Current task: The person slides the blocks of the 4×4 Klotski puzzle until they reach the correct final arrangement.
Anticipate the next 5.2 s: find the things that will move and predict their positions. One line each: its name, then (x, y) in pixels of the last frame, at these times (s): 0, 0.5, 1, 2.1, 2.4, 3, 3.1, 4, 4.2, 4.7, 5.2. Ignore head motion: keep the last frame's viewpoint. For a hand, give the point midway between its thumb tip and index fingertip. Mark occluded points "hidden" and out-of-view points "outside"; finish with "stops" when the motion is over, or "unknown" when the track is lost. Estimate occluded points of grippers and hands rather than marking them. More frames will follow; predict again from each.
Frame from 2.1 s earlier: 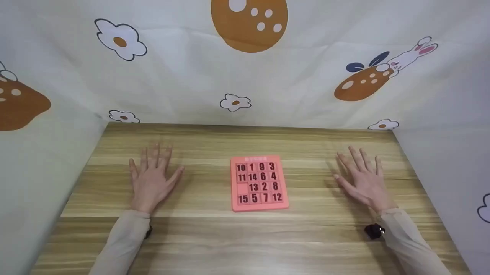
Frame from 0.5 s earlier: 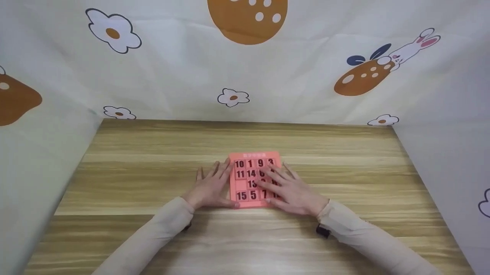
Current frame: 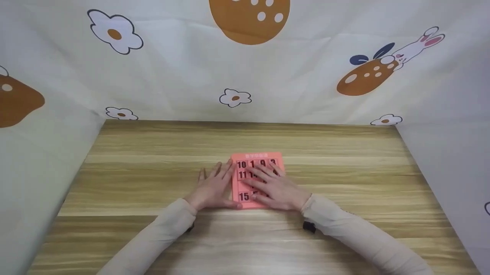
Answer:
pink tile number 6: (264, 174) (264, 174) (264, 174) (264, 174) (264, 174) (264, 174) (264, 174) (264, 173) (264, 173) (264, 173) (263, 164)
pink tile number 9: (263, 163) (263, 163) (263, 163) (263, 163) (263, 163) (253, 164) stops
pink tile number 10: (241, 165) (241, 165) (242, 169) (242, 175) stops
pink tile number 11: (243, 175) (243, 185) stops
right hand: (244, 189) (243, 193) (243, 179) (257, 176) (266, 176) (254, 176) (257, 178) (264, 181) (262, 180) (263, 180) (264, 176)

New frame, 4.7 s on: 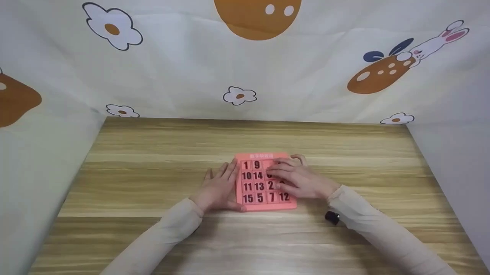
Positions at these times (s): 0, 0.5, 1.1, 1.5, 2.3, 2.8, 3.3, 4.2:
pink tile number 2: (270, 186) (270, 186) (270, 180) (269, 175) (269, 174) (269, 174) hidden hidden
pink tile number 6: (269, 174) (268, 165) (268, 164) (268, 164) (268, 164) (268, 164) (264, 164) (258, 164)
pink tile number 9: (257, 164) (257, 164) (257, 164) (257, 164) (257, 164) (257, 164) (257, 165) (258, 175)
pink tile number 14: (258, 176) (258, 176) (258, 176) (258, 176) (258, 176) (258, 187) stops
right hand: (268, 182) (270, 177) (272, 192) (270, 187) (263, 188) (261, 199) (254, 178) (258, 179)

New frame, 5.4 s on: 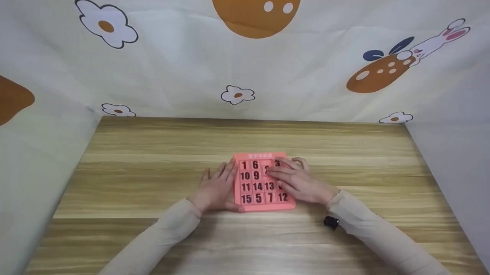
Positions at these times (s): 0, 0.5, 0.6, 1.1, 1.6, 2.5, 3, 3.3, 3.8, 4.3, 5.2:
pink tile number 2: (267, 170) (266, 164) (266, 164) (266, 164) (266, 164) (265, 164) (265, 164) (256, 165) stops
pink tile number 3: (277, 163) (277, 163) (277, 163) (277, 163) (277, 163) hidden hidden hidden (266, 165) stops
pink tile number 4: (279, 174) (279, 174) (279, 174) (279, 174) (279, 174) (279, 174) (279, 174) (279, 174) (279, 174) (278, 171) (278, 164)
pink tile number 6: (255, 165) (255, 165) (255, 165) (255, 165) (255, 165) (255, 167) (256, 176) stops
right hand: (270, 180) (277, 172) (280, 173) (263, 187) (266, 185) (254, 178) (262, 176) (262, 176) (270, 175) (280, 180) (283, 178)

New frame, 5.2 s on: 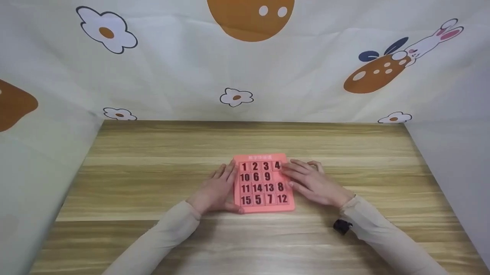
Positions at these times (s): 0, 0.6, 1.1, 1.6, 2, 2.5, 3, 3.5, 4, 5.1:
pink tile number 5: (258, 200) (258, 200) (258, 200) (258, 200) (258, 200) (258, 200) (258, 200) (258, 200) (257, 198) (256, 187)
pink tile number 9: (267, 176) (267, 176) (267, 176) (267, 176) (267, 176) (273, 176) (278, 175) stops
pink tile number 13: (269, 187) (269, 187) (269, 187) (269, 187) (269, 187) (269, 187) (267, 176) stops
pink tile number 14: (257, 188) (257, 188) (257, 188) (257, 188) (257, 188) (257, 188) (257, 188) (269, 187) hidden (268, 187)
right hand: (282, 179) (281, 192) (274, 202) (274, 196) (269, 191) (272, 190) (264, 190) (266, 198) (260, 205) (261, 200)

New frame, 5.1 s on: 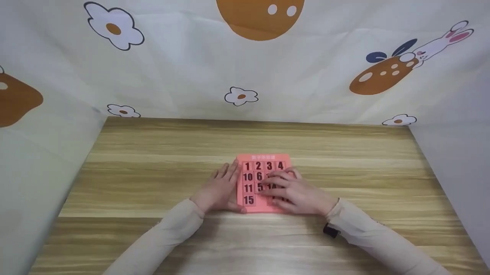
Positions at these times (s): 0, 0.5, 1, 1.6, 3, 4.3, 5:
pink tile number 5: (260, 187) (247, 176) stops
pink tile number 13: (271, 176) (271, 176) (271, 176) (272, 188) stops
pink tile number 14: (272, 187) (272, 187) (273, 196) stops
right hand: (264, 200) (272, 210) (273, 208) (271, 199) (255, 195) (259, 190) (270, 186)

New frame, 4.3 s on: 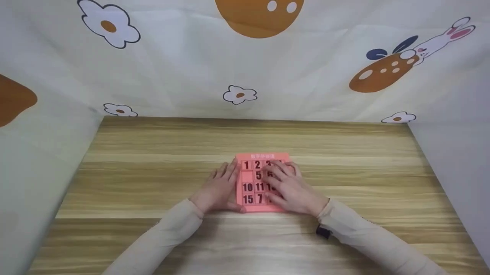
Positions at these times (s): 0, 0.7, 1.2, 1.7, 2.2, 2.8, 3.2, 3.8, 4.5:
pink tile number 6: (270, 175) (270, 175) (259, 176) stops
pink tile number 13: (271, 186) (271, 186) (271, 186) (271, 186) (271, 186) (271, 186) (271, 186) (271, 186) (270, 175)
right hand: (259, 189) (269, 185) (262, 188) (278, 182) (283, 193) (276, 201) (274, 205) (273, 194) (268, 193)

